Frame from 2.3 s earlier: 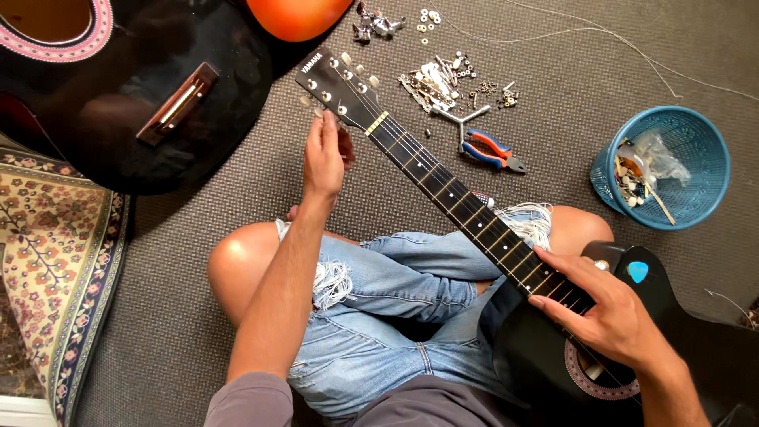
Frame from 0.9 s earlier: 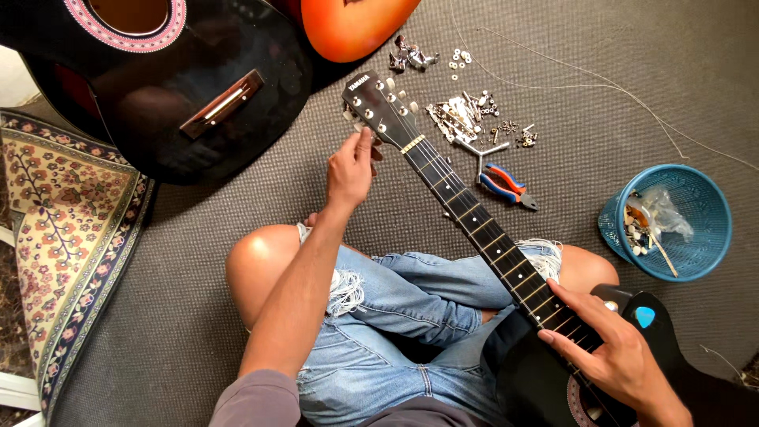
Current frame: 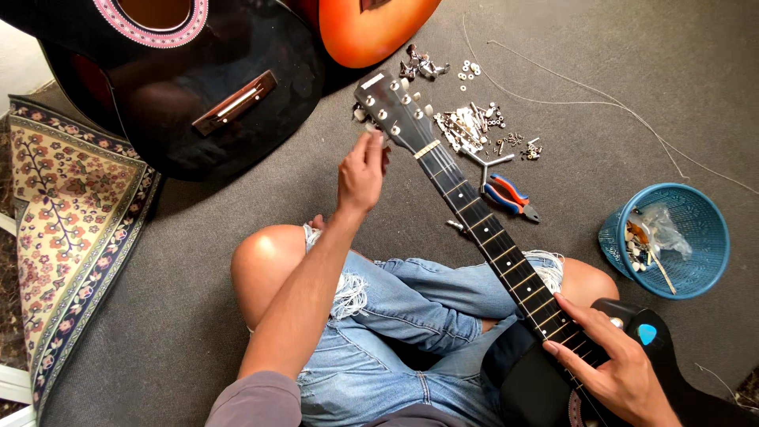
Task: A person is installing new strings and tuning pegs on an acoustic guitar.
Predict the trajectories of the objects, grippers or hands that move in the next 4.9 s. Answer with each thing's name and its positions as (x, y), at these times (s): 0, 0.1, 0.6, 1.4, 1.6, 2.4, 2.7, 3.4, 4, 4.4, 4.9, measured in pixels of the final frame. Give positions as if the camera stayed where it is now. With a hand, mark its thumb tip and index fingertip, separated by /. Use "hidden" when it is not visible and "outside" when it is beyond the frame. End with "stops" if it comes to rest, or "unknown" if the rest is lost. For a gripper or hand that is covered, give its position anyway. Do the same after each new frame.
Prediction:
black Yamaha acoustic guitar with blue pick: (560, 337) (559, 333) (561, 336) (571, 337) (575, 338) (578, 346) (572, 341) (518, 307) (512, 309) stops
left hand: (372, 137)/(387, 157) (370, 134)/(384, 164) (379, 140)/(378, 157) (385, 140)/(384, 153) (399, 143)/(389, 154) (408, 151)/(398, 146) (390, 135)/(384, 125) (323, 118)/(313, 126) (305, 123)/(317, 128) (308, 121)/(315, 124) (305, 114)/(310, 120)
right hand: (549, 352)/(558, 298) (547, 350)/(556, 296) (547, 354)/(558, 301) (560, 341)/(560, 296) (556, 346)/(561, 295) (671, 367)/(685, 351) (628, 346)/(655, 335) (539, 364)/(601, 279) (550, 376)/(597, 290) (551, 373)/(600, 292) (553, 365)/(599, 292)

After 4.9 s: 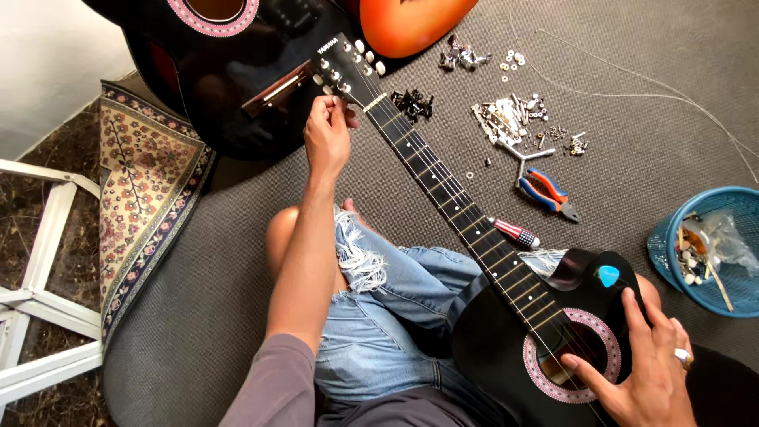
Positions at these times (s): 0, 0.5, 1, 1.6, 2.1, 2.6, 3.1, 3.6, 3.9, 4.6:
left hand: (339, 100)/(344, 107) (331, 112)/(326, 125) (325, 116)/(321, 127) (325, 104)/(330, 122) (327, 108)/(332, 123) (323, 110)/(326, 129) (322, 110)/(328, 127) (326, 110)/(328, 128) (317, 108)/(328, 128) (317, 113)/(329, 128)
right hand: (571, 366)/(630, 295) (576, 375)/(631, 301) (576, 375)/(631, 303) (574, 374)/(630, 303) (571, 374)/(633, 303) (562, 377)/(622, 302) (571, 375)/(621, 302) (560, 381)/(619, 302) (560, 380)/(620, 304) (565, 385)/(618, 302)

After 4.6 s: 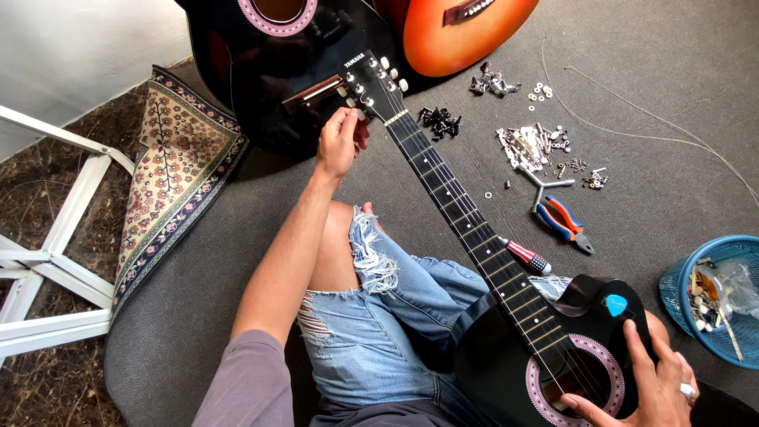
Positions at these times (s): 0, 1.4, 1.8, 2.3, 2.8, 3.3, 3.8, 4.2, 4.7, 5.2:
left hand: (356, 112)/(365, 127) (392, 132)/(374, 117) (395, 131)/(376, 117) (394, 129)/(378, 116) (394, 129)/(377, 114) (429, 171)/(412, 147) (457, 235)/(451, 205) (461, 232)/(450, 198) (446, 207)/(447, 201) (419, 166)/(424, 167)

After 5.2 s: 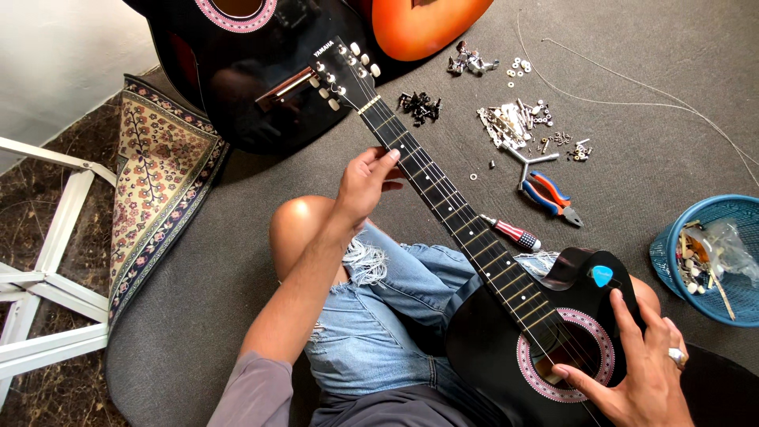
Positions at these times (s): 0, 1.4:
left hand: (396, 154)/(402, 155) (397, 140)/(392, 122)

